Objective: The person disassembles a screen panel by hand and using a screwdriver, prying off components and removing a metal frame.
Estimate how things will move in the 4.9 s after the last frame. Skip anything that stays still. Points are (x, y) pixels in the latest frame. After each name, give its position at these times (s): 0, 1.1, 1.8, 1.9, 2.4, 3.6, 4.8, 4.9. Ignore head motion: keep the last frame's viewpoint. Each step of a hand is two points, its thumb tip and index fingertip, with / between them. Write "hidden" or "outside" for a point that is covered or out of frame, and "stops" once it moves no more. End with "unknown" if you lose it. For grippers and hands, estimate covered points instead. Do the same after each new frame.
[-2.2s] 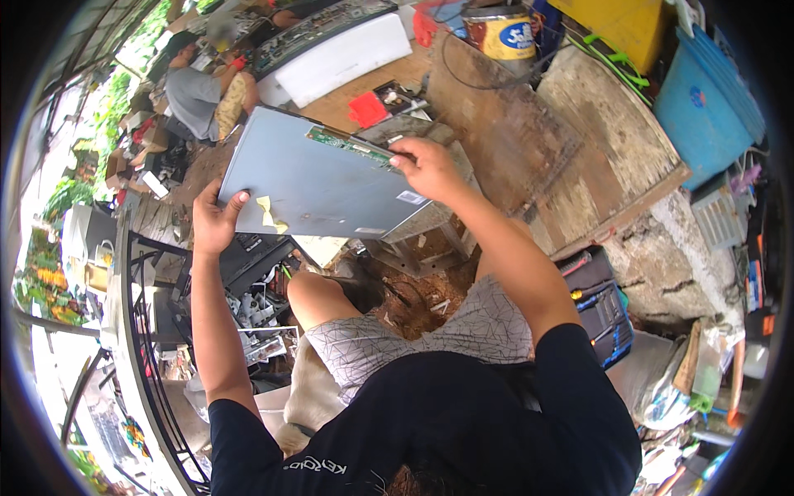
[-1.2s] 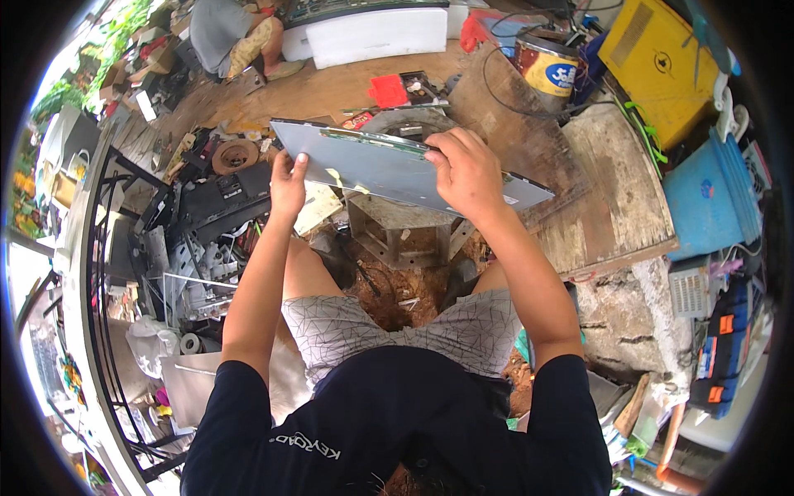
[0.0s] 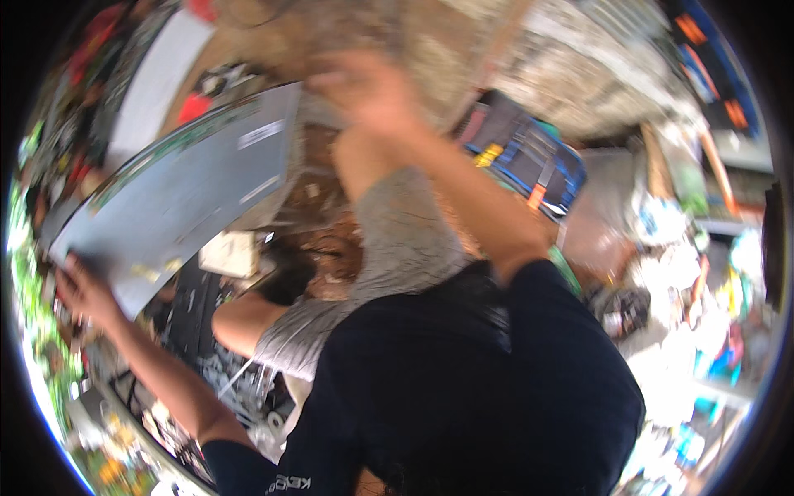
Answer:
grey metal screen backing with green circuit board: (189, 188) (185, 204) (185, 213) (183, 213) (206, 155) (179, 208) (149, 195) (146, 200)
long yellow-handled screwdriver: (489, 156) (489, 157) (293, 82) (283, 74) (64, 133) (93, 342) (110, 130) (43, 168)
left hand: (68, 257)/(64, 254) (66, 273)/(73, 266) (81, 297)/(95, 285) (84, 293)/(99, 285) (161, 270)/(163, 247) (121, 214)/(99, 227) (113, 221)/(101, 202) (118, 230)/(98, 203)
right hand: (332, 82)/(337, 65) (479, 165)/(494, 157) (308, 113)/(310, 104) (296, 108)/(299, 100) (168, 56)/(179, 31) (99, 186)/(88, 191) (285, 87)/(281, 42) (214, 60)/(220, 26)

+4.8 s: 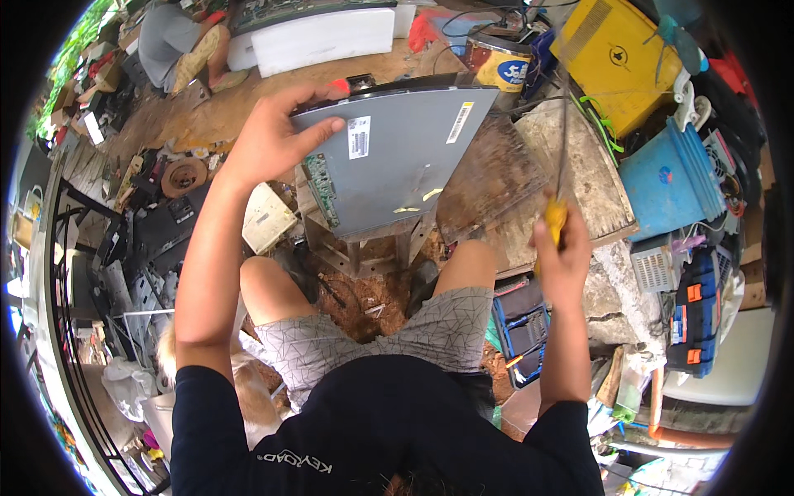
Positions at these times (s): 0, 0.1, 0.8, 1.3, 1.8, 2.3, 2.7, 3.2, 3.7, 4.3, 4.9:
grey metal screen backing with green circuit board: (391, 157) (386, 157) (387, 160) (392, 163) (394, 160) (394, 163) (411, 158) (442, 148) (435, 138) (409, 169) (399, 193)
black LCD glass sheet: (403, 82) (400, 83) (388, 81) (340, 91) (310, 123) (311, 142) (320, 155) (289, 139) (274, 143) (306, 158) (306, 177)
long yellow-handled screwdriver: (560, 186) (556, 134) (498, 74) (517, 76) (522, 65) (524, 64) (525, 71) (578, 100) (561, 93) (479, 98) (435, 118)
left hand: (335, 125)/(337, 97) (328, 135)/(337, 95) (319, 143)/(336, 96) (318, 157)/(331, 97) (309, 150)/(326, 89) (302, 132)/(327, 89) (328, 88)/(341, 73) (297, 90)/(299, 69) (291, 62)/(287, 49) (332, 84)/(324, 83) (342, 104)/(327, 107)
right hand: (533, 219)/(544, 194) (521, 165)/(530, 146) (483, 97)/(492, 80) (495, 101)/(505, 92) (500, 94)/(507, 85) (502, 94)/(510, 84) (507, 104)/(512, 95) (544, 108)/(549, 101) (528, 95)/(532, 90) (464, 103)/(466, 103) (422, 122)/(434, 118)

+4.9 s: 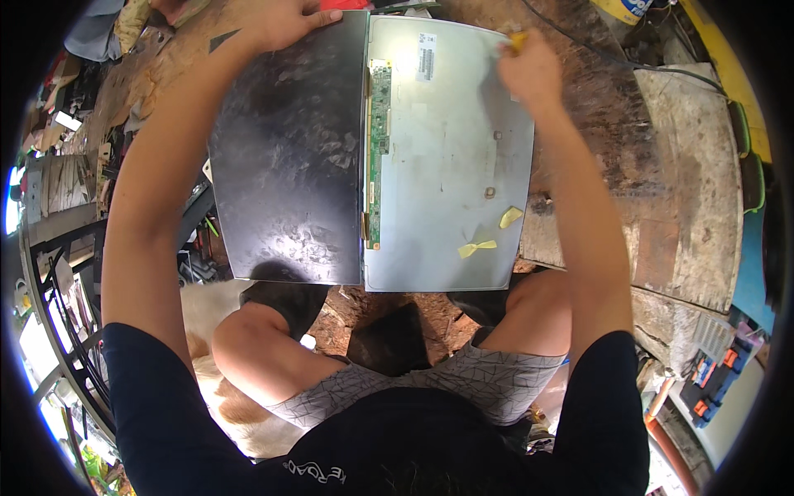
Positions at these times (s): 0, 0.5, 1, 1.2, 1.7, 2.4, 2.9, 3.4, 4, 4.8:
grey metal screen backing with green circuit board: (447, 151) (449, 159) (450, 162) (449, 162) (444, 175) stops
black LCD glass sheet: (292, 151) (292, 158) (292, 153) (278, 150) (96, 191) (50, 350) (151, 434) (179, 492) hidden hidden
long yellow-handled screwdriver: (516, 41) (402, 48) (406, 58) (406, 59) (424, 122) (354, 331) (327, 371) (283, 361) (419, 243) (539, 248)
left hand: (337, 15)/(312, 23) (348, 27)/(312, 17) outside/(305, 5) outside/(261, 3) unknown
right hand: (493, 44)/(512, 39) (371, 82)/(412, 79) (384, 82)/(416, 73) (387, 84)/(417, 71) (383, 123)/(383, 118) (310, 316)/(297, 257) (235, 375)/(231, 318) (228, 369)/(221, 322) (391, 260)/(387, 221) (514, 262)/(522, 218)

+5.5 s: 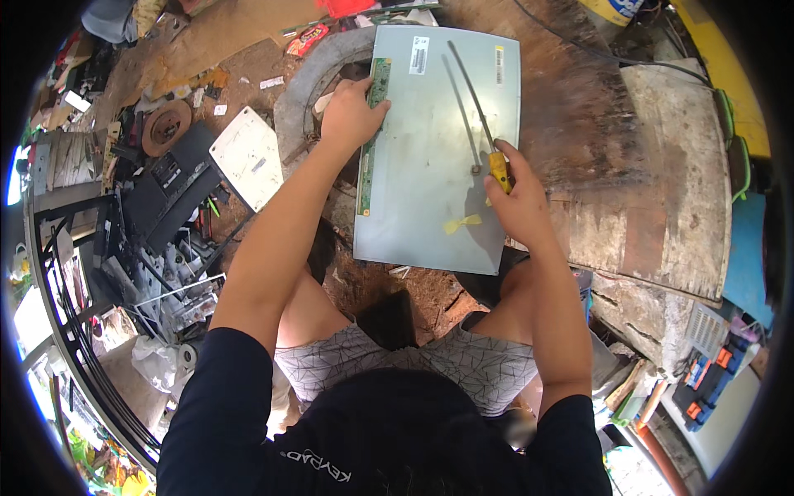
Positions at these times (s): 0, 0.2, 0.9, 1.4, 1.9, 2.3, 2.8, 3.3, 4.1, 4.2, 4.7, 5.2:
grey metal screen backing with green circuit board: (437, 146) (439, 146) (441, 154) (443, 156) (439, 158) (440, 156) (438, 162) (447, 141) (413, 203) (424, 171) (394, 173) (403, 168)
long yellow-handled screwdriver: (489, 139) (475, 150) (465, 194) (467, 188) (468, 208) (464, 255) (444, 283) (533, 203) (571, 260) (629, 299) hidden hidden
left hand: (387, 104)/(369, 81) (390, 103)/(372, 83) (377, 85)/(365, 74) (387, 89)/(370, 75) (388, 95)/(370, 84) (387, 96)/(369, 78) (365, 156)/(354, 141) (382, 223)/(358, 220) (279, 297)/(272, 269) (290, 317)/(276, 285) (335, 296)/(319, 281) (346, 295)/(329, 283)
right hand: (491, 179)/(501, 143) (484, 192)/(489, 154) (486, 232)/(486, 199) (489, 222)/(487, 192) (486, 240)/(486, 204) (492, 289)/(485, 255) (471, 320)/(466, 286) (517, 223)/(528, 221) (550, 295)/(574, 264) (611, 339)/(642, 303) unknown

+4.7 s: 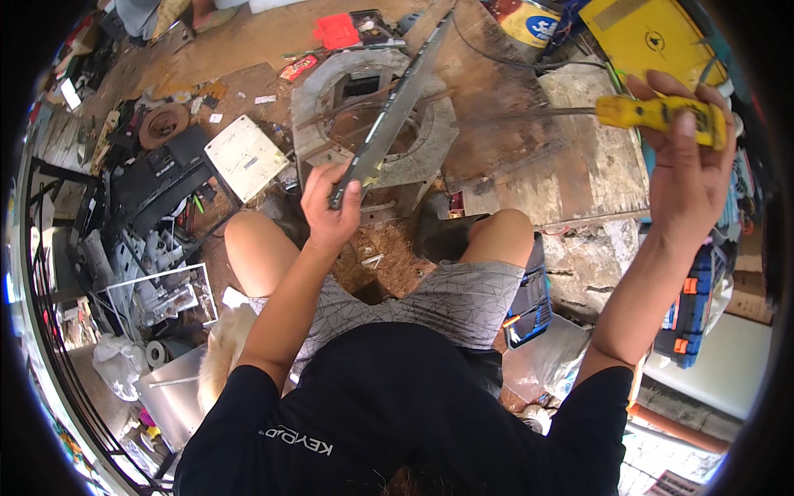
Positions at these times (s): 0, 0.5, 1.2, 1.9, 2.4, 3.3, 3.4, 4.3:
grey metal screen backing with green circuit board: (395, 114) (400, 111) (399, 111) (398, 126) (404, 111) (416, 91) (417, 91) (409, 95)
long yellow-handled screwdriver: (608, 112) (514, 57) (459, 70) (385, 76) (473, 152) (407, 197) (408, 196) (340, 173)
left hand: (358, 177)/(348, 164) (365, 177)/(356, 164) (365, 179)/(356, 165) (367, 181)/(361, 166) (362, 177)/(353, 163) (388, 164)/(379, 133) (389, 163)/(380, 132) (389, 154)/(378, 129)
right hand: (681, 109)/(690, 76) (580, 7)/outside (522, 64)/outside (372, 30)/outside (451, 115)/(466, 108) (386, 136)/(397, 118) (386, 137)/(397, 118) (241, 292)/(255, 277)

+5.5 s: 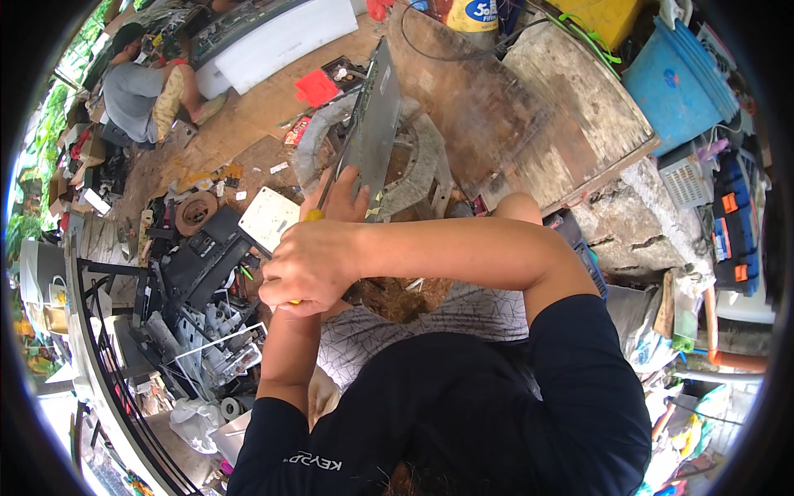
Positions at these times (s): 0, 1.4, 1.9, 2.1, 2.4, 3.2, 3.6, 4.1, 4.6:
long yellow-handled screwdriver: (315, 215) (343, 205) (350, 211) (352, 216) (354, 202) (346, 209) (345, 187) (367, 203) (394, 213)
left hand: (364, 188)/(351, 168) (375, 198)/(367, 174) (372, 195)/(365, 176) (371, 197)/(364, 175) (375, 199)/(366, 179) (372, 195)/(367, 174) (373, 200)/(368, 175) (369, 197)/(359, 174) (382, 196)/(364, 173)
right hand: (290, 306)/(283, 293) (318, 307)/(325, 293) (327, 314)/(337, 303) (327, 315)/(338, 304) (329, 298)/(341, 286) (322, 297)/(330, 283) (315, 278)/(323, 265) (358, 286)/(355, 268) (382, 292)/(399, 219)

